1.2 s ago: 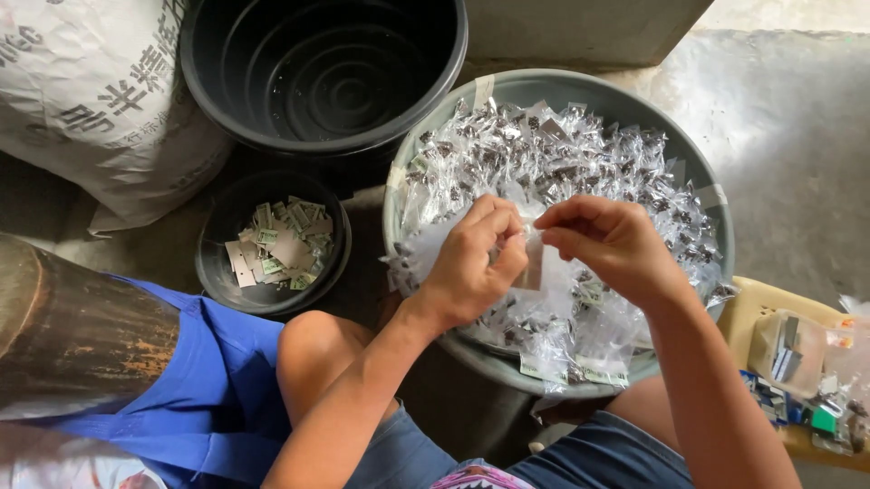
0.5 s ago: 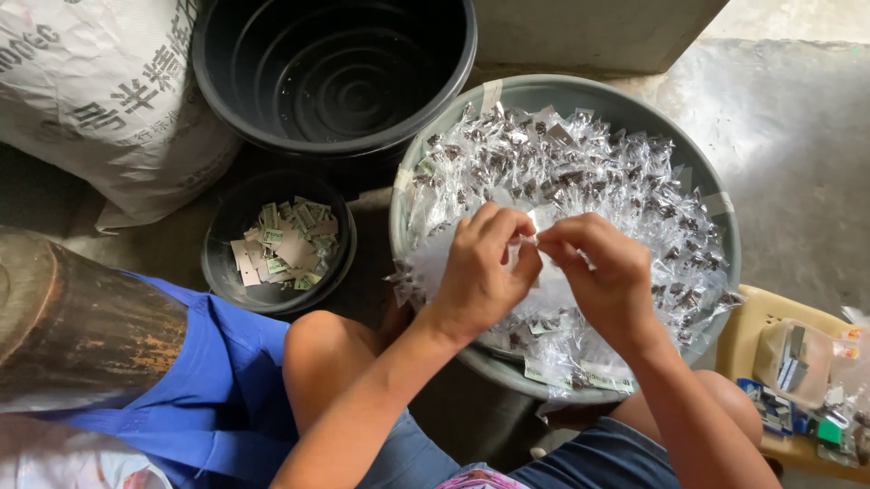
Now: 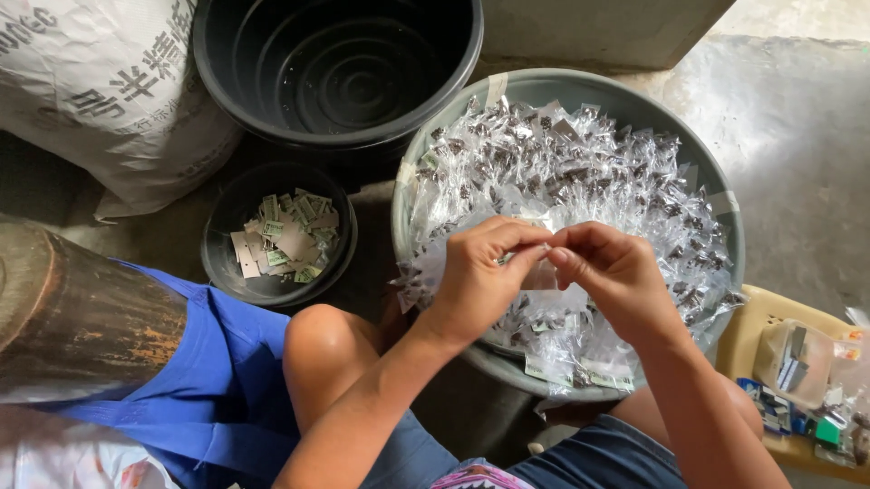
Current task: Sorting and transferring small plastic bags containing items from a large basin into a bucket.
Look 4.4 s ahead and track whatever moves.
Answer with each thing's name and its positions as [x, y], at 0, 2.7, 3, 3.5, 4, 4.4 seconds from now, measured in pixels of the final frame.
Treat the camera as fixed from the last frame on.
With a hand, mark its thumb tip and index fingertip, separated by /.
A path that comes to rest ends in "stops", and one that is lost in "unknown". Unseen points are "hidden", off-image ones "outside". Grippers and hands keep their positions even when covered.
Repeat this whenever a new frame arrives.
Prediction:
bundle of clear plastic packets: [533, 283] [335, 94] stops
clear plastic strip with cardboard tag: hidden [297, 236] [229, 187] [509, 376] [609, 295] [638, 396]
left hand: [551, 246]/[557, 240] [309, 230]/[313, 237] [235, 184]/[238, 179] [596, 310]/[601, 325] [572, 267]/[581, 266] [607, 330]/[599, 339]

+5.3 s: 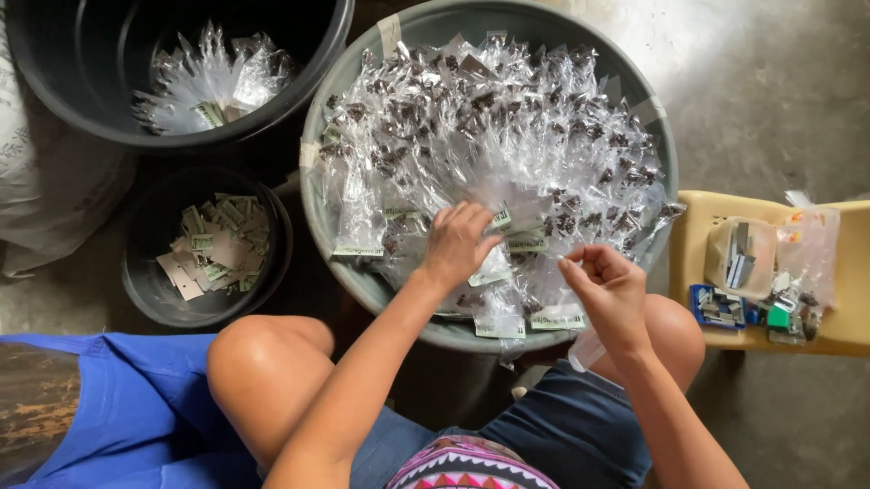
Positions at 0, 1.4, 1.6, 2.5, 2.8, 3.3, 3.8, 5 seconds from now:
bundle of clear plastic packets: hidden [495, 265] [492, 264] [510, 270] [516, 286] [559, 311] [564, 350] [541, 312]
clear plastic strip with cardboard tag: [587, 346] hidden hidden hidden hidden [641, 320] [589, 371] hidden
left hand: [500, 243]/[491, 228] [451, 240]/[446, 216] [477, 257]/[468, 210] [495, 261]/[518, 243] [512, 269]/[513, 267] [539, 277]/[536, 276] [583, 307]/[589, 295] [524, 280]/[532, 266]
right hand: [561, 264]/[565, 261] [524, 241]/[524, 236] [523, 246]/[524, 241] [518, 258]/[519, 258] [522, 261]/[517, 267] [695, 306]/[696, 316] [596, 311]/[593, 300] [563, 284]/[556, 285]

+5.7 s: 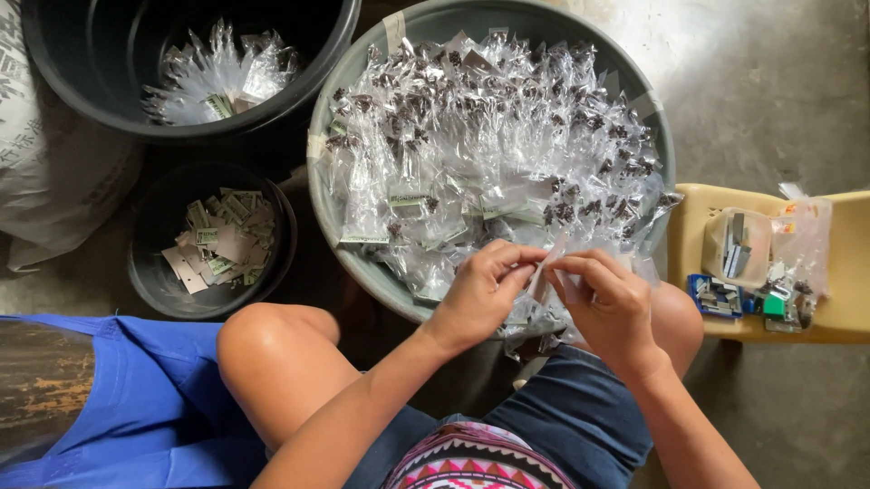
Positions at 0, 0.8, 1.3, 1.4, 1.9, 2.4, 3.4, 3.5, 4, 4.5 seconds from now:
bundle of clear plastic packets: [541, 302] [555, 308] [548, 291] [542, 289] [543, 293] [532, 288] [530, 298] [530, 295] [557, 305] [558, 287]
left hand: [531, 269]/[550, 255] [562, 251]/[559, 240] [485, 196]/[490, 189] [494, 210]/[500, 199] [487, 226]/[494, 233] [441, 211]/[445, 184] [521, 259]/[536, 253] [524, 261]/[536, 259] [557, 259]/[567, 250] [507, 182]/[522, 177]
right hand: [559, 269]/[550, 266] [613, 280]/[615, 278] [626, 265]/[623, 262] [601, 260]/[602, 256] [588, 265]/[587, 257] [564, 260]/[564, 255] [531, 260]/[531, 248] [532, 265]/[536, 257] [580, 275]/[577, 256] [696, 263]/[688, 265]

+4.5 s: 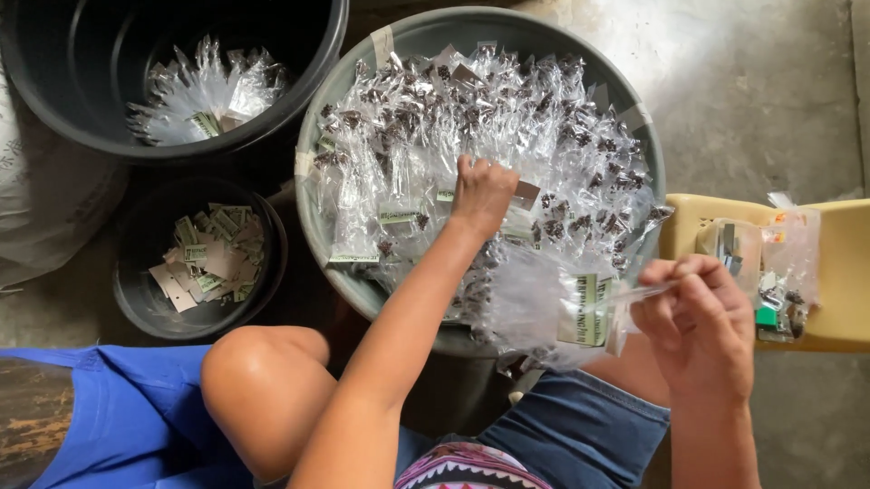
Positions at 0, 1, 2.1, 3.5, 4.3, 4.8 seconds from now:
bundle of clear plastic packets: [546, 306] [522, 311] [536, 286] [514, 286] [510, 302] [512, 302]
clear packet with brown header card: [514, 204] [546, 243] hidden hidden hidden hidden
left hand: [496, 193]/[511, 187] [533, 239]/[559, 223] [449, 199]/[456, 196] [487, 202]/[490, 186] [516, 232]/[531, 222] [520, 249]/[523, 249]
right hand: [684, 282]/[676, 284] [558, 240]/[553, 238] [655, 275]/[652, 267] [547, 241]/[550, 236] [534, 231]/[527, 235] [529, 248]/[531, 239]

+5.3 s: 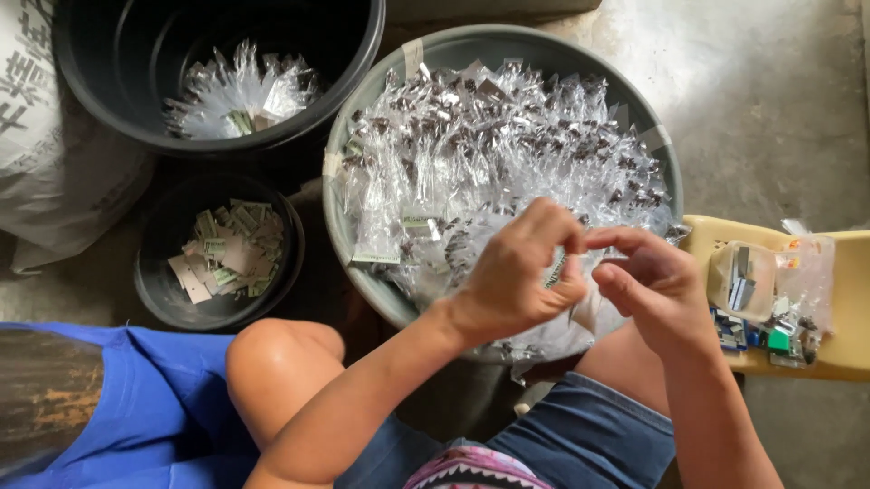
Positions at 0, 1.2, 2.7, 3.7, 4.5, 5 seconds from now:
bundle of clear plastic packets: [544, 299] [574, 300] [553, 312] [542, 312] stops
left hand: [574, 259]/[574, 253] [424, 182]/[418, 198] [561, 255]/[563, 256] [470, 221]/[471, 221] [516, 252]/[520, 250] [593, 279]/[595, 263]
right hand: [595, 266]/[591, 252] [676, 276]/[683, 272] [593, 289]/[597, 270] [573, 269]/[573, 257] [527, 253]/[523, 244] [610, 276]/[604, 262]

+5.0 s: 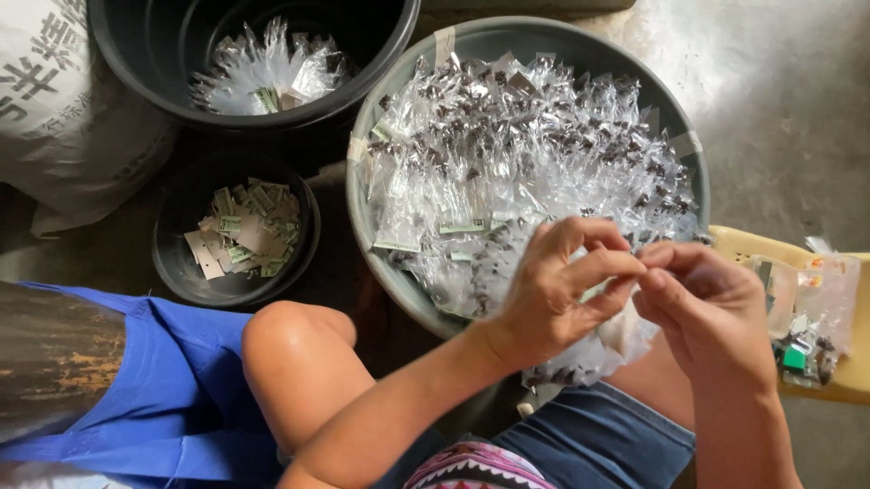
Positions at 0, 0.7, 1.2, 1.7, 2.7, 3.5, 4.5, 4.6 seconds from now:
bundle of clear plastic packets: [571, 312] [581, 318] [554, 312] [555, 313] [565, 302] [539, 309] [548, 308] [548, 306]
left hand: [632, 280]/[637, 264] [451, 226]/[451, 224] [520, 248]/[544, 221] [549, 243]/[560, 235] [394, 255]/[404, 243] [517, 234]/[541, 218] [522, 245]/[525, 237] [524, 256]/[529, 235]
right hand: [649, 278]/[642, 264] [682, 288]/[677, 285] [562, 240]/[561, 239] [560, 243]/[558, 239] [682, 259]/[673, 256] [541, 234]/[539, 234] [551, 249]/[563, 255] [555, 246]/[565, 252]

